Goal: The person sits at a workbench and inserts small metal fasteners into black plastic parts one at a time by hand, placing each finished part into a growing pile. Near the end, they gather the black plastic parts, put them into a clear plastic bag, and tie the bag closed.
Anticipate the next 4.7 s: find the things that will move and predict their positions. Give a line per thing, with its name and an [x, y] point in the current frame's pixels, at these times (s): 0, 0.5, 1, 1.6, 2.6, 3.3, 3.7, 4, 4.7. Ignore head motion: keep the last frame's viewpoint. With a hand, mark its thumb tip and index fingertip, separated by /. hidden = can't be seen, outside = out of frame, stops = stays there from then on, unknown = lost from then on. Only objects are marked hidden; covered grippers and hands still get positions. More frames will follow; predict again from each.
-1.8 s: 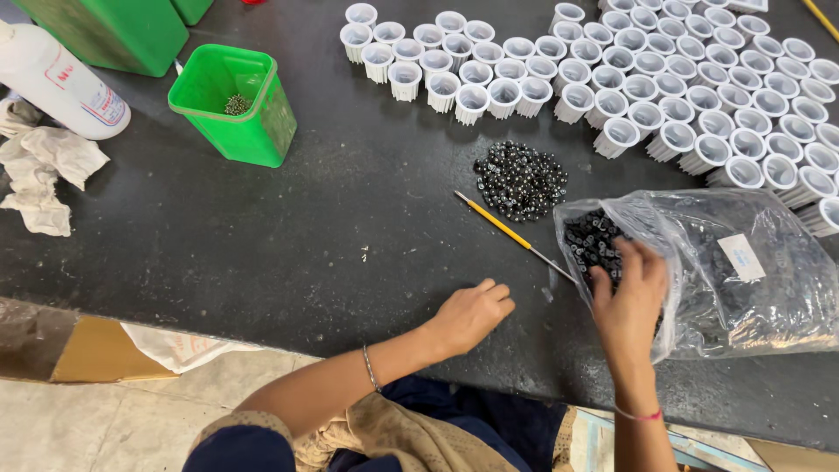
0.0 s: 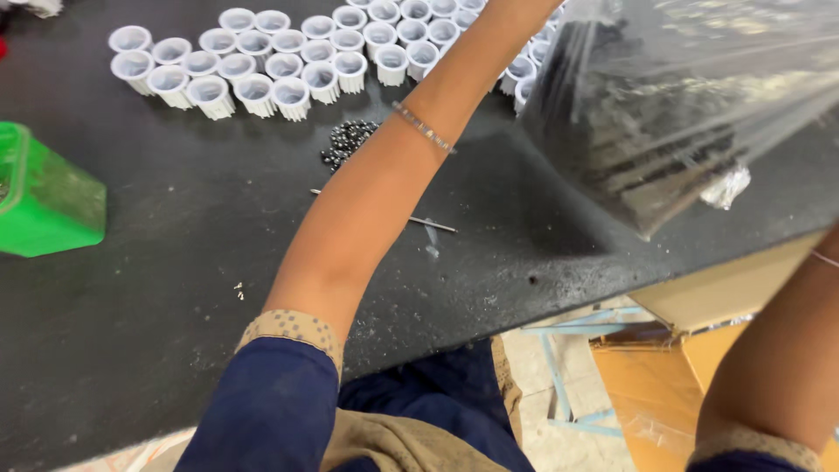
clear plastic bag of black parts: [662, 111] [507, 188] [444, 242] [444, 255] [429, 268] [421, 279] [426, 282] stops
right hand: outside/[809, 1] [659, 66]/[653, 79] [654, 147]/[637, 146] [627, 206]/[618, 153] [566, 255]/[560, 263] [439, 269]/[439, 206] [460, 224]/[451, 175] [471, 220]/[477, 197] [469, 209]/[461, 213]

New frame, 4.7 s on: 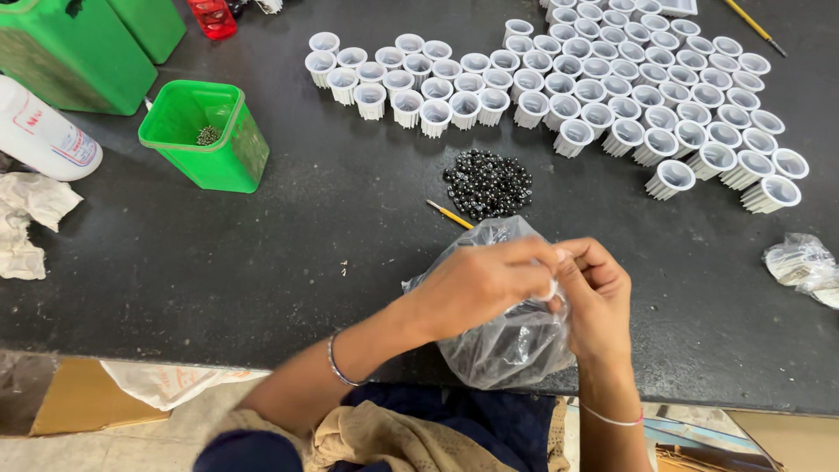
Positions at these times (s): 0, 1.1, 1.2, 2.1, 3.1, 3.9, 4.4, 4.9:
clear plastic bag of black parts: [501, 315] [497, 314] [499, 313] [501, 297] [512, 311] [494, 319] [490, 319] [504, 326]
left hand: [535, 292]/[536, 290] [531, 247]/[529, 248] [539, 248]/[528, 244] [494, 212]/[477, 212] [495, 232]/[486, 233] [566, 277]/[549, 269] [566, 299]/[569, 288] [554, 312]/[557, 279]
right hand: [562, 257]/[553, 259] [544, 281]/[540, 275] [558, 262]/[556, 265] [552, 328]/[550, 335] [603, 287]/[605, 296] [552, 299]/[573, 283] [548, 304]/[556, 286] [553, 298]/[546, 289]

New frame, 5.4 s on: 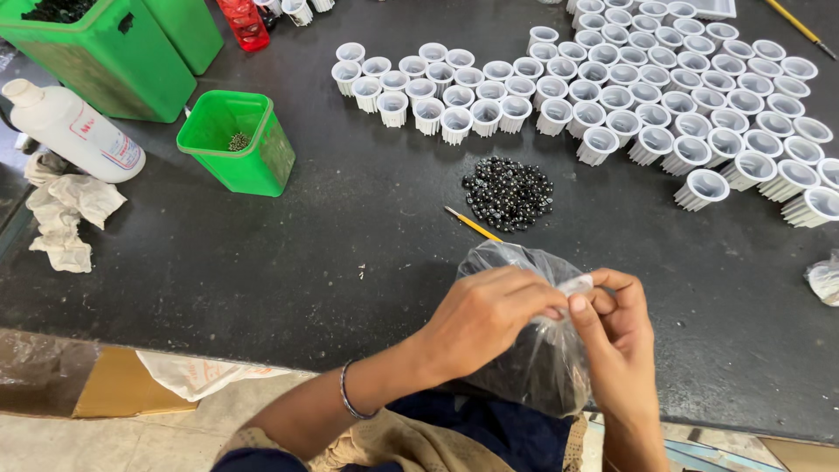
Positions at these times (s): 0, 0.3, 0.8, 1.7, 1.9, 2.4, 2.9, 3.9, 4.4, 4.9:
clear plastic bag of black parts: [524, 334] [527, 333] [521, 334] [506, 333] [506, 330] [506, 331] [506, 332] [520, 340] [530, 341] [532, 334]
left hand: [547, 312]/[559, 303] [542, 306]/[560, 289] [543, 297]/[554, 293] [545, 290]/[568, 279] [548, 293]/[573, 269] [531, 302]/[565, 242] [544, 283]/[537, 242] [555, 303]/[550, 296] [562, 289]/[554, 290] [503, 267]/[494, 244]
right hand: [570, 301]/[588, 277] [562, 322]/[605, 290] [566, 320]/[601, 302] [551, 321]/[543, 299] [545, 317]/[544, 300] [562, 318]/[569, 311] [563, 321]/[562, 320] [578, 345]/[587, 346] [573, 351]/[580, 356] [573, 350]/[606, 288]

